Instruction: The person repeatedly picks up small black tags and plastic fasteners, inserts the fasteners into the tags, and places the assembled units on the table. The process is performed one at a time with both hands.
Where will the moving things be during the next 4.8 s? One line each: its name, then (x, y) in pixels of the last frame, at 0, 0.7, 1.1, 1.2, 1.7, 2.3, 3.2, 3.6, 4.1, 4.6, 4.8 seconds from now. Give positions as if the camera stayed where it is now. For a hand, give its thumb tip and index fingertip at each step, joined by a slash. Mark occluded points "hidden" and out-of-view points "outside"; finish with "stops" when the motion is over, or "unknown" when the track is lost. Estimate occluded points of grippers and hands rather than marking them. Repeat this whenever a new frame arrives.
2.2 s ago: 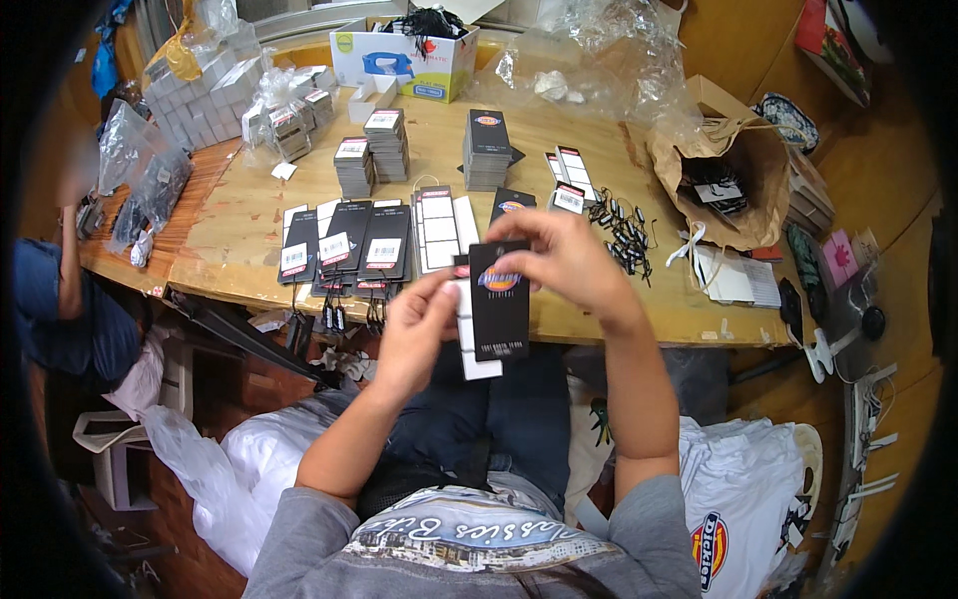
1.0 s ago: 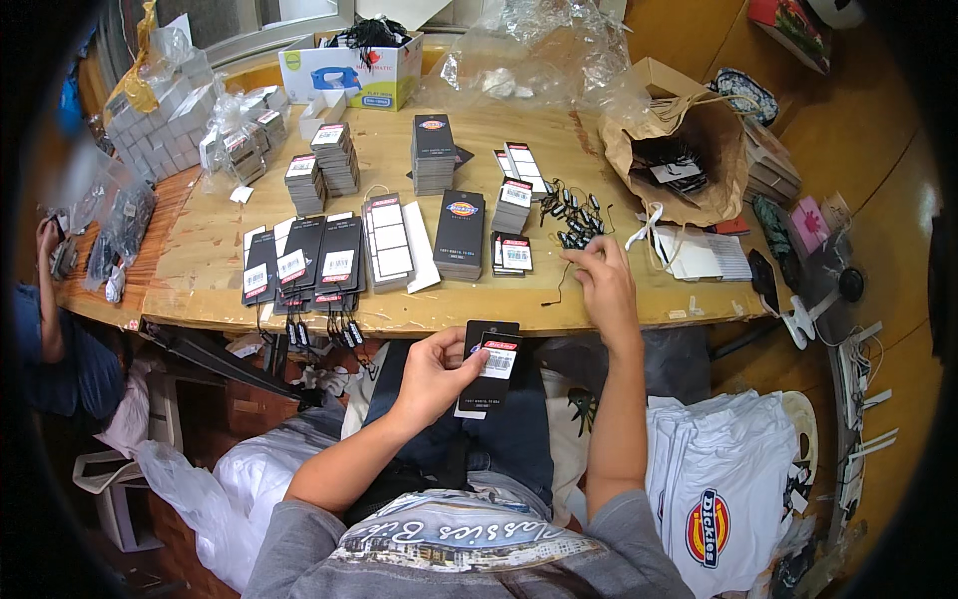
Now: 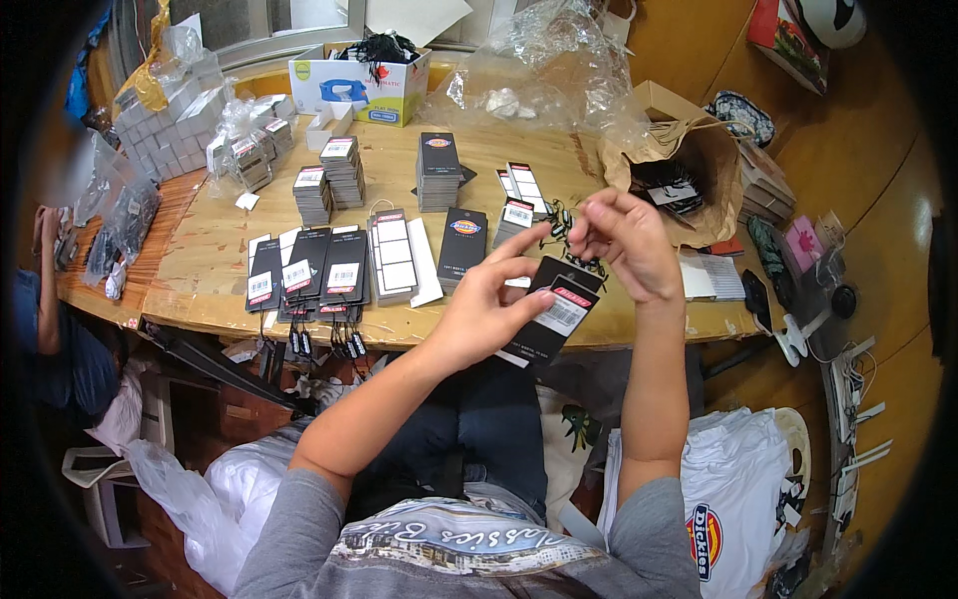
black Dickies hang tag: (548, 317) (453, 401) (472, 419) (471, 423) (445, 392) (453, 396) (479, 397) (484, 402) (477, 413) (483, 411) (483, 417)
long white label tag: (513, 358) (442, 446) (456, 465) (453, 466) (447, 441) hidden hidden hidden (468, 395) (457, 411) (453, 417)
small barcode tag: (566, 307) (457, 377) (479, 403) (478, 408) (470, 393) (465, 399) (478, 407) (481, 410) (482, 414) stops
black string fastener: (578, 240) (531, 388) (534, 386) (529, 390) hidden hidden hidden hidden hidden hidden hidden
left hand: (548, 297)/(552, 281) (441, 370)/(450, 352) (468, 396)/(476, 383) (467, 402)/(473, 389) (455, 387)/(444, 367) (463, 402)/(456, 383) (459, 412)/(468, 388) (451, 421)/(476, 396) (448, 394)/(461, 381) (459, 415)/(474, 400) (458, 422)/(477, 411)
right hand: (597, 209)/(588, 210) (550, 389)/(541, 384) (624, 364)/(611, 361) (623, 370)/(608, 364) (491, 406)/(496, 401) (483, 399)/(490, 397) (495, 408)/(506, 403) (492, 402)/(503, 400) (491, 416)/(504, 413) stops

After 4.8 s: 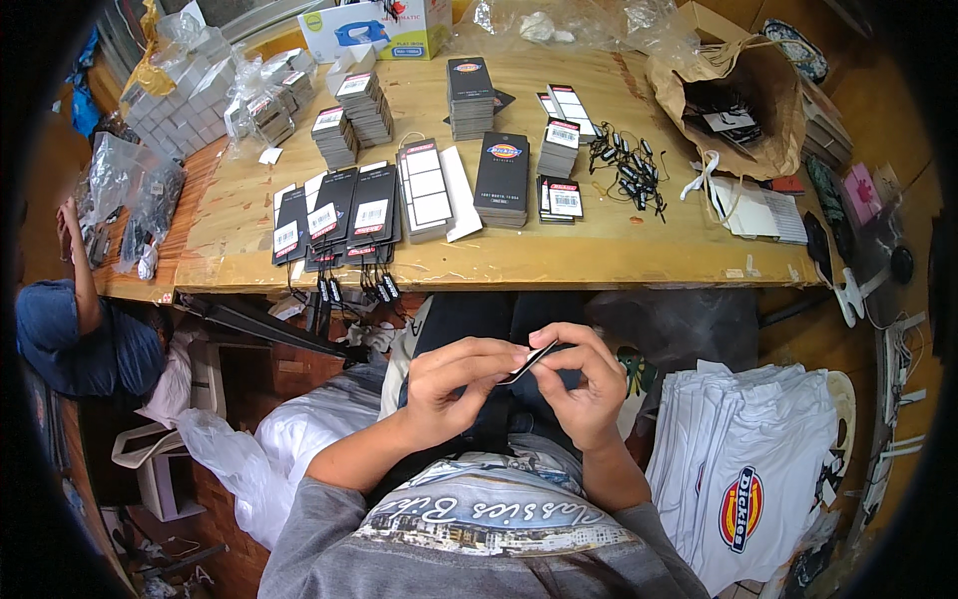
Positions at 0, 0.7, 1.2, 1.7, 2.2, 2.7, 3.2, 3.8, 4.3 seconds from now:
black Dickies hang tag: (527, 364) (493, 374) (491, 371) (505, 385) (492, 405) (518, 419) (391, 408) (289, 224) (289, 224)
long white label tag: (492, 365) (475, 389) (471, 387) (480, 400) (490, 414) (514, 426) hidden hidden hidden
small barcode tag: (533, 362) (510, 362) (536, 363) hidden hidden hidden hidden (288, 236) (288, 236)
black string fastener: hidden (519, 371) (557, 358) (538, 366) (535, 377) (535, 397) hidden hidden hidden
left hand: (497, 370)/(517, 358) (483, 351)/(478, 345) (480, 343)/(488, 340) (517, 370)/(522, 344) (521, 382)/(530, 342) (505, 422)/(542, 371) (341, 369)/(347, 342) (294, 290)/(284, 249) (436, 202)/(413, 136)
right hand: (533, 368)/(547, 363) (527, 376)/(534, 363) (564, 363)/(563, 349) (548, 361)/(550, 354) (541, 371)/(545, 368) (540, 386)/(542, 383) (412, 441)/(394, 425) (452, 309)/(448, 288) (507, 194)/(506, 135)

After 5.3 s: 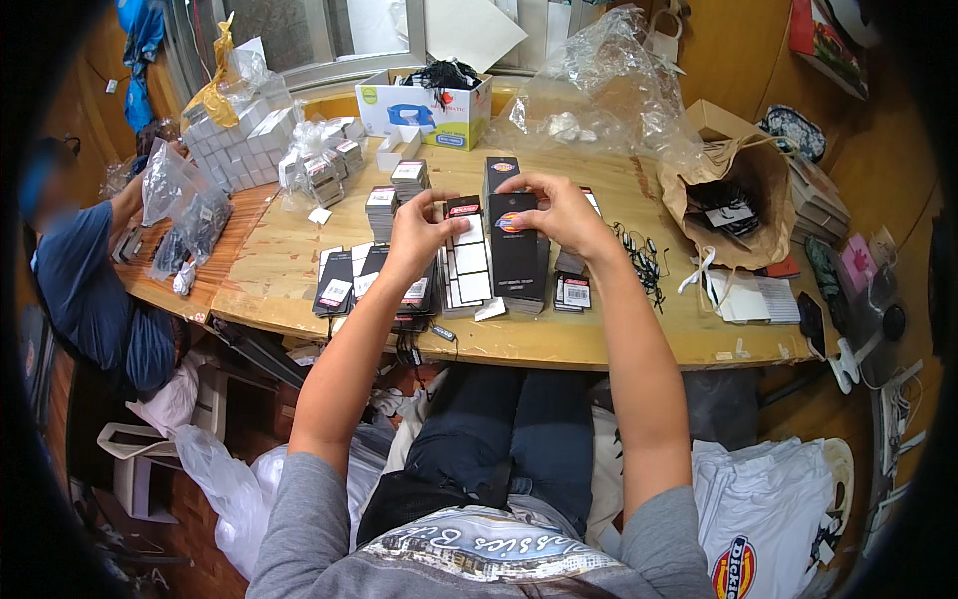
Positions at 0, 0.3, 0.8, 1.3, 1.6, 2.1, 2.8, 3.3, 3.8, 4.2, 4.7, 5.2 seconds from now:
black Dickies hang tag: (515, 244) (505, 237) (513, 262) (528, 336) (551, 363) (551, 388) (556, 398) (594, 359) (555, 405) (549, 437) (546, 424) (542, 383)
long white label tag: (469, 250) (473, 259) (507, 324) (508, 389) (535, 406) (527, 392) hidden hidden hidden hidden hidden hidden
small barcode tag: (576, 292) (576, 292) (576, 292) (585, 283) (565, 338) (552, 370) (563, 377) (612, 332) (574, 390) (572, 423) (555, 380) (551, 390)
black string fastener: hidden hidden hidden hidden hidden hidden (680, 210) (668, 242) (576, 359) (577, 394) (584, 386) hidden
left hand: (465, 226)/(455, 199) (477, 213)/(471, 198) (503, 241)/(500, 236) (517, 321)/(505, 321) (538, 347)/(525, 346) (537, 358)/(534, 353) (545, 366)/(547, 362) (599, 312)/(604, 307) (564, 372)/(570, 365) (563, 407)/(567, 399) (538, 368)/(542, 371) (547, 387)/(521, 377)
right hand: (509, 226)/(505, 195) (504, 216)/(508, 192) (561, 241)/(571, 236) (585, 288)/(596, 290) (573, 341)/(586, 337) (661, 294)/(661, 291) (690, 200)/(689, 199) (684, 227)/(680, 226) (678, 349)/(678, 341) (692, 357)/(681, 354) (608, 389)/(610, 378) (562, 397)/(570, 396)

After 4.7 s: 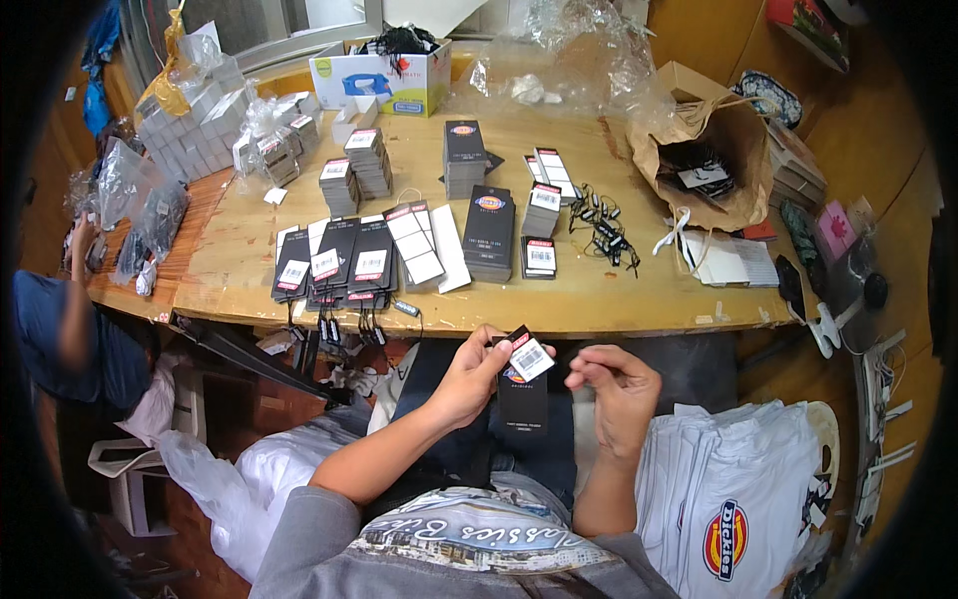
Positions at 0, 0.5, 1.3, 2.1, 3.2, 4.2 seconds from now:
black Dickies hang tag: (522, 401) (515, 359) (525, 368) (542, 369) (534, 376) (537, 381)
small barcode tag: (528, 355) (525, 367) (523, 373) (537, 378) (536, 379) (543, 382)
left hand: (510, 343)/(514, 345) (521, 362)/(492, 353) (517, 378)/(509, 369) (509, 370)/(502, 351) (505, 372)/(511, 359) (510, 389)/(526, 376)
right hand: (586, 363)/(587, 351) (538, 373)/(545, 371) (534, 370)/(542, 375) (540, 378)/(553, 375) (533, 384)/(550, 381) (536, 388)/(552, 385)

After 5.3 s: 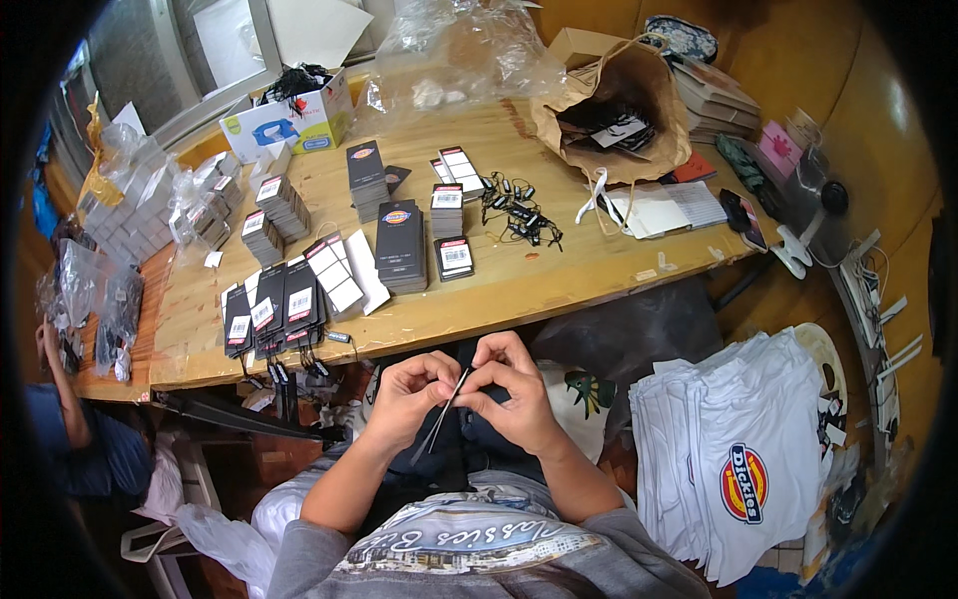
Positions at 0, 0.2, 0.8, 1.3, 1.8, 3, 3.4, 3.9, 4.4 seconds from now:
black Dickies hang tag: (446, 412) (451, 395) (477, 390) (451, 429) (447, 438) (457, 440) (453, 440) (447, 439) (445, 431)
long white label tag: (430, 434) (444, 407) (471, 396) (457, 419) (442, 441) (455, 442) (448, 439) (440, 436) (444, 430)
small barcode tag: (458, 389) (462, 379) (489, 385) hidden hidden hidden hidden hidden hidden
black string fastener: hidden hidden (502, 380) (486, 388) (484, 390) (480, 401) (476, 411) stops
left hand: (454, 388)/(451, 384) (432, 371)/(429, 374) (434, 367)/(447, 362) (468, 392)/(464, 374) (467, 390)/(458, 372) (471, 413)/(463, 359) (473, 417)/(463, 362) (465, 413)/(471, 387) (464, 408)/(468, 391)
right hand: (459, 397)/(473, 387) (463, 394)/(476, 386) (504, 384)/(508, 370) (497, 378)/(495, 374) (495, 374)/(493, 378) (484, 386)/(483, 390) (474, 398)/(477, 401) (480, 390)/(479, 396) (471, 394)/(472, 400)

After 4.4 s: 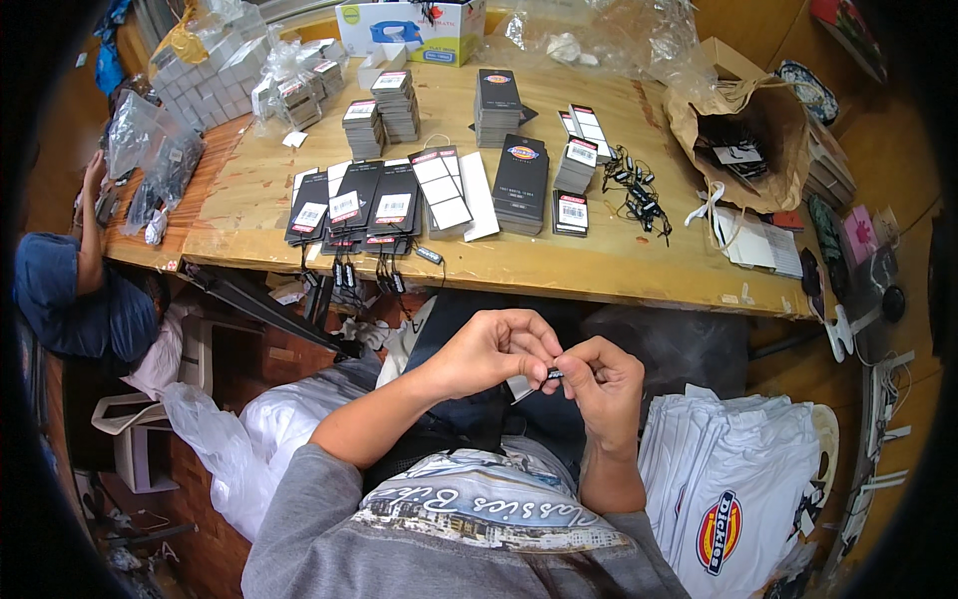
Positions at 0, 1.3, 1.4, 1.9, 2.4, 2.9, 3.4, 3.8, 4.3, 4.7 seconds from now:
black Dickies hang tag: (525, 389) (313, 210) (303, 200) stops
black Dickies hang tag: (521, 174) (521, 174) (521, 174) (518, 174) (522, 242) (525, 314) (526, 313) (544, 331) (545, 334) (547, 339)
long white label tag: (440, 189) (440, 189) (440, 189) (437, 174) (495, 239) (499, 308) (502, 311) (524, 321) stops
small barcode tag: (572, 211) (572, 211) (572, 211) (572, 211) (572, 211) (571, 212) (582, 218) (545, 296) (544, 308) (547, 315)
black string fastener: hidden hidden hidden hidden hidden hidden hidden hidden (645, 212) (693, 126)
left hand: (548, 371)/(555, 354) (343, 203)/(342, 180) (409, 190)/(387, 156) (430, 157)/(409, 126) (505, 208)/(501, 198) (516, 281)/(516, 266) (514, 282)/(511, 273) (531, 296)/(524, 282) (534, 305)/(529, 293) (537, 309)/(536, 297)
right hand: (561, 358)/(558, 364) (543, 222)/(551, 189) (536, 191)/(545, 146) (516, 166)/(530, 120) (555, 181)/(562, 180) (568, 209)/(590, 208) (587, 212)/(594, 200) (552, 286)/(566, 268) (655, 212)/(650, 201) (695, 132)/(687, 128)

